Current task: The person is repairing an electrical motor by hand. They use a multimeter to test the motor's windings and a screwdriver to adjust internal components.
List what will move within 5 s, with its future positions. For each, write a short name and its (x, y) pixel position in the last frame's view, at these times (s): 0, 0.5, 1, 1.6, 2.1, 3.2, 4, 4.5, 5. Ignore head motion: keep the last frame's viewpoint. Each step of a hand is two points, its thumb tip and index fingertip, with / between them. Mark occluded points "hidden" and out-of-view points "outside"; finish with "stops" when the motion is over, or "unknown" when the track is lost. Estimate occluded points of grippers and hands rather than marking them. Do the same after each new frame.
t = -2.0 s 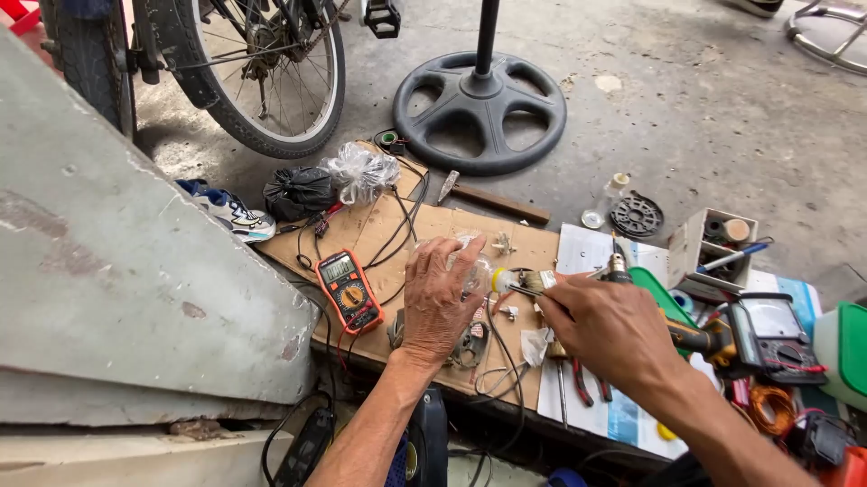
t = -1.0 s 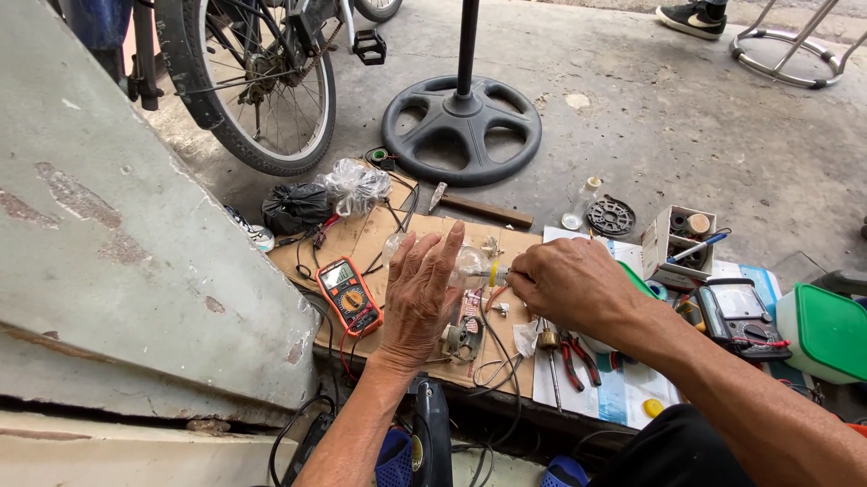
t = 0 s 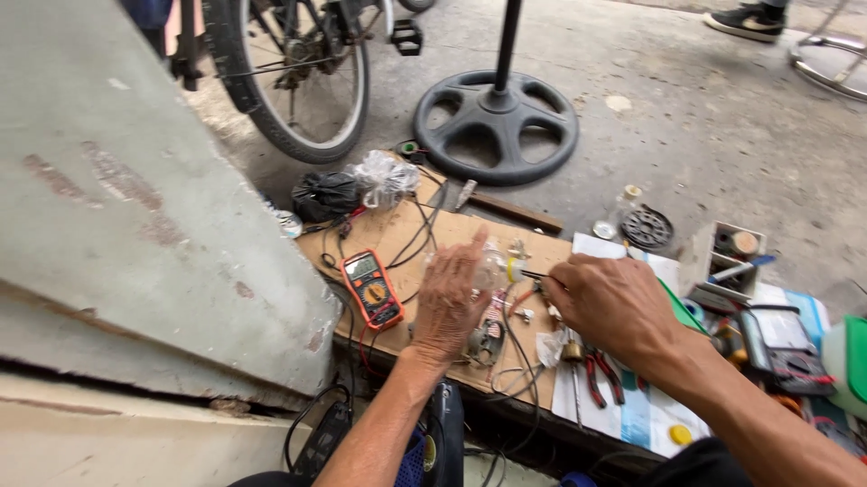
clear plastic bottle with yellow neck ring: (488, 269) (440, 246) (353, 220) (355, 220) stops
metal tweezers: (534, 275) (553, 270) (567, 293) (535, 308) (489, 331) (447, 329) hidden hidden hidden
small white tissue wad: hidden (532, 251) (549, 276) (512, 288) (472, 322) (437, 325) hidden hidden hidden
left hand: (491, 284)/(484, 229) (460, 245)/(430, 218) (369, 216)/(341, 209) (361, 215)/(317, 215) (422, 340)/(390, 337) (424, 330)/(416, 326) stops
right hand: (548, 287)/(578, 311) (568, 281)/(562, 297) (578, 304)/(574, 308) (546, 311)/(532, 326) (496, 333)/(504, 361) (461, 334)/(465, 349) (443, 345)/(445, 352) (446, 337)/(440, 341) (442, 346)/(444, 340)

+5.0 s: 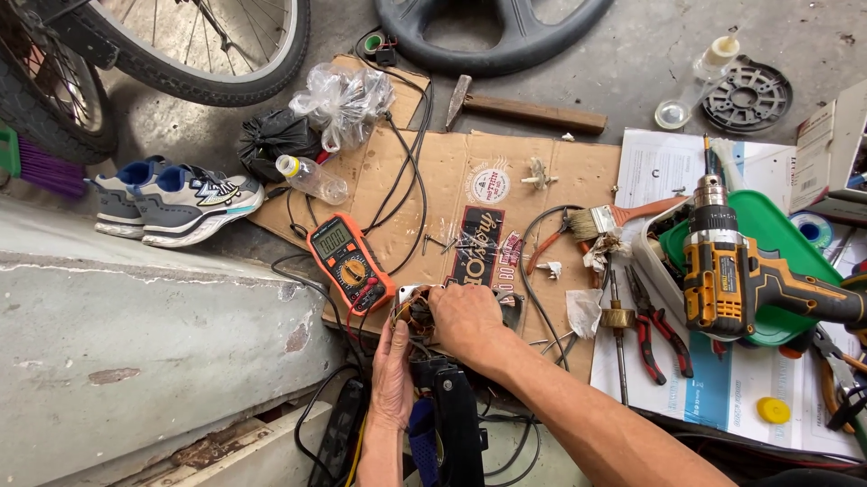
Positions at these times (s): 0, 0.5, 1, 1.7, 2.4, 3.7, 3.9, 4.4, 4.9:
metal tweezers: hidden hidden hidden hidden hidden (519, 444) (505, 444) (500, 437) (497, 433)
small white tissue wad: hidden hidden hidden hidden hidden (476, 427) (463, 425) (456, 411) (452, 415)
left hand: (402, 323)/(404, 303) (400, 322)/(404, 303) (400, 324)/(403, 305) (405, 322)/(406, 301) (404, 320)/(405, 299) (453, 486)/(483, 433) (450, 476)/(465, 431) (448, 445)/(461, 412) (444, 450)/(459, 409)
right hand: (438, 320)/(441, 310) (448, 314)/(448, 308) (444, 313)/(444, 307) (441, 307)/(433, 310) (451, 311)/(451, 317) (539, 458)/(520, 464) (527, 461)/(508, 467) (525, 455)/(508, 460) (520, 454)/(509, 455)

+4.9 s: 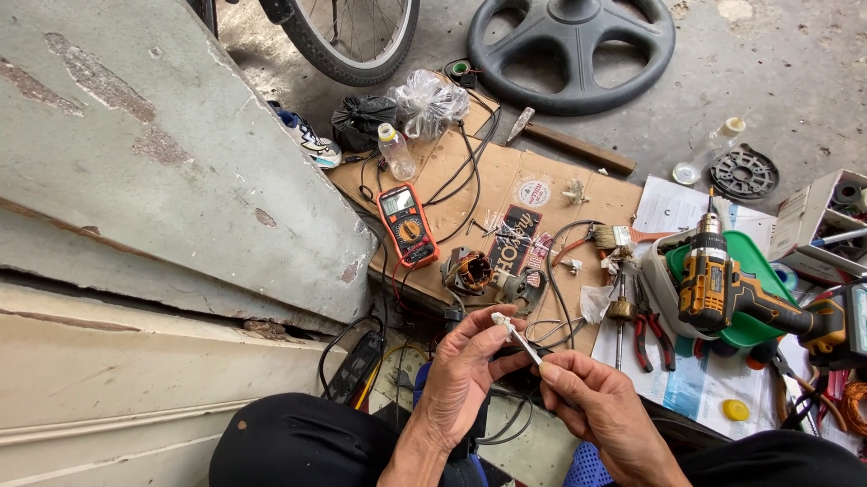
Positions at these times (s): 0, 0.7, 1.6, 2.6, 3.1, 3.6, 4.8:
metal tweezers: (528, 349) (539, 349) (542, 352) (531, 355) (522, 301) hidden hidden
small white tissue wad: (501, 321) (507, 324) (504, 325) (504, 328) (502, 285) hidden hidden
left hand: (501, 329)/(512, 311) (487, 317)/(497, 313) (490, 319)/(495, 315) (490, 332)/(505, 309) (465, 300)/(454, 288) (456, 273)/(434, 269) (448, 275)/(446, 265)
right hand: (545, 365)/(534, 369) (551, 373)/(558, 367) (555, 380)/(559, 365) (541, 365)/(539, 379) (532, 309)/(534, 320) (498, 276)/(496, 288) (473, 283)/(467, 278)

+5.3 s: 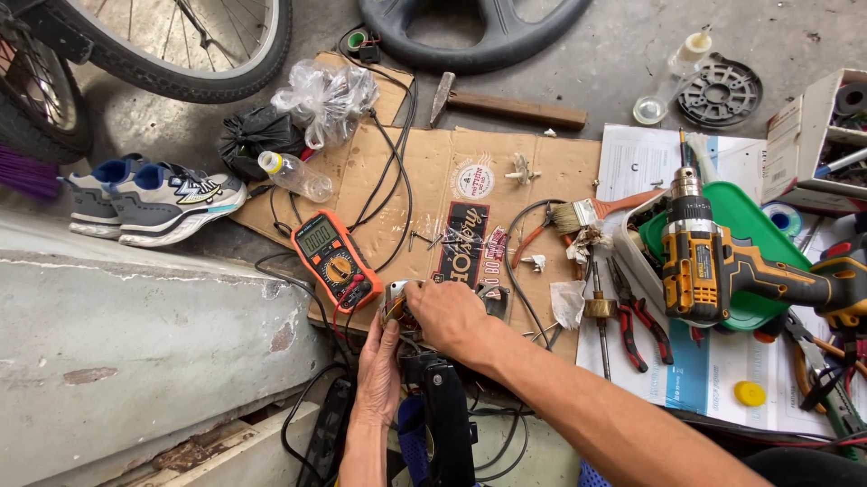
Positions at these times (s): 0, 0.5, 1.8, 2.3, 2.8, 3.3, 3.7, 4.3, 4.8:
right hand: (434, 310)/(419, 300) (432, 311)/(436, 321) (429, 322)/(450, 323) (436, 302)/(439, 308) (443, 313)/(433, 312) (437, 314)/(442, 321) (432, 301)/(434, 311) (436, 322)/(442, 321) (429, 315)/(444, 322)

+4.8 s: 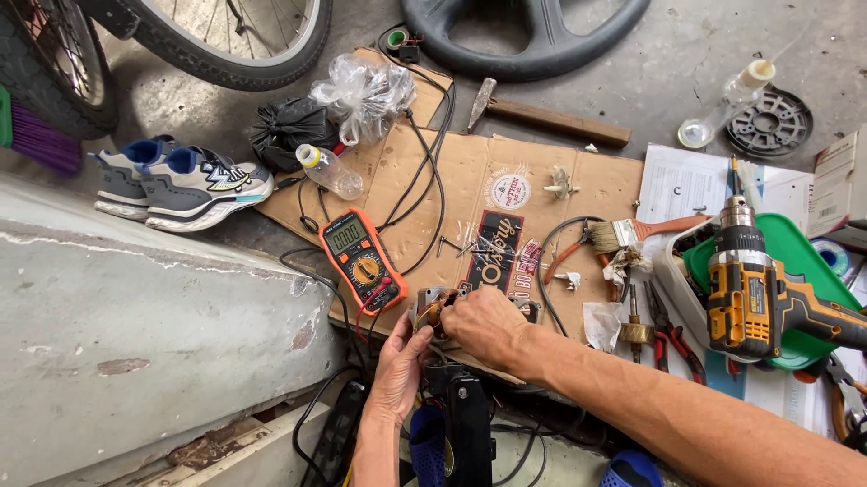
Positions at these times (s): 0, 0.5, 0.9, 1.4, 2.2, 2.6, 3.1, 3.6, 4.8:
metal tweezers: hidden hidden hidden hidden (488, 308) (578, 390) (568, 413) (594, 419) (551, 405)
small white tissue wad: hidden hidden hidden hidden hidden (554, 365) (548, 388) (573, 387) (529, 387)
motor stator with copper windings: (435, 311) (442, 312) (434, 316) (432, 313) (444, 317) (442, 323) (442, 331) stops
gray metal motor end cover: (516, 316) (516, 316) (516, 316) (516, 316) (516, 316) (516, 316) (516, 316) (501, 313) (523, 356)
left hand: (430, 330)/(425, 302) (435, 329)/(427, 302) (432, 329)/(427, 302) (433, 332)/(424, 301) (432, 332)/(426, 302) (436, 343)/(406, 321) (504, 402)/(498, 369) (505, 350)/(475, 327) (509, 394)/(493, 371)
right hand: (454, 322)/(468, 330) (460, 312)/(463, 331) (459, 306)/(472, 311) (469, 319)/(478, 324) (508, 307)/(536, 337) (596, 405)/(604, 448) (583, 426)/(583, 468) (612, 436)/(604, 470) (571, 420)/(569, 443)

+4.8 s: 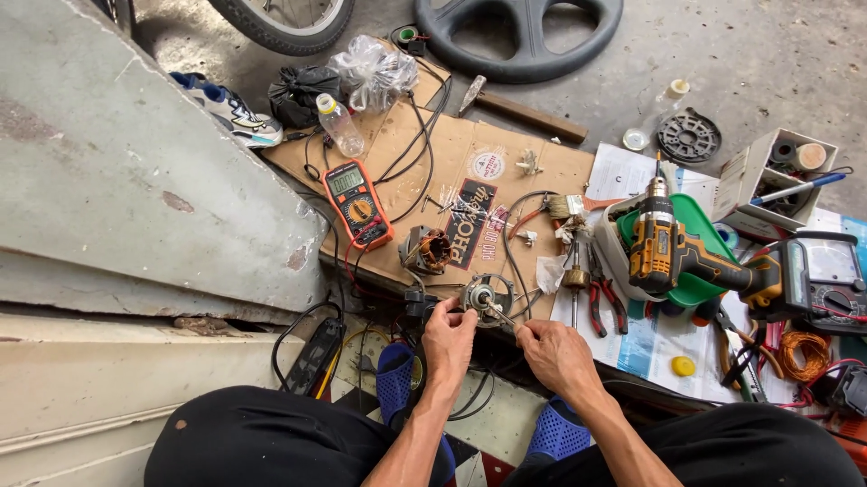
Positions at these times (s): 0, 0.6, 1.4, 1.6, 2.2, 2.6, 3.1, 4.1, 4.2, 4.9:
metal tweezers: (507, 321) (509, 313) (514, 341) (508, 347) (530, 311) (534, 312) (541, 306) (528, 313) (531, 313) (542, 310)
small white tissue wad: (490, 306) (489, 298) (494, 319) (480, 311) (506, 331) (506, 327) (511, 329) (504, 329) stops
gray metal motor end cover: (486, 296) (480, 289) (482, 279) stops
left hand: (473, 313)/(461, 300) (463, 302)/(461, 292) (482, 310)/(483, 301) (467, 305)/(468, 296) (500, 325)/(500, 309) (509, 331)/(495, 308) (502, 333)/(503, 316) (493, 324)/(495, 318) (493, 325)/(493, 318) (478, 322)/(481, 316)
right hand: (521, 330)/(517, 353) (524, 324)/(543, 359) (516, 359)/(530, 346) (518, 373)/(528, 358) (512, 330)/(508, 338) (514, 328)/(513, 342) (524, 326)/(523, 337) (516, 328)/(531, 368) (515, 333)/(510, 337) (526, 329)/(518, 315)

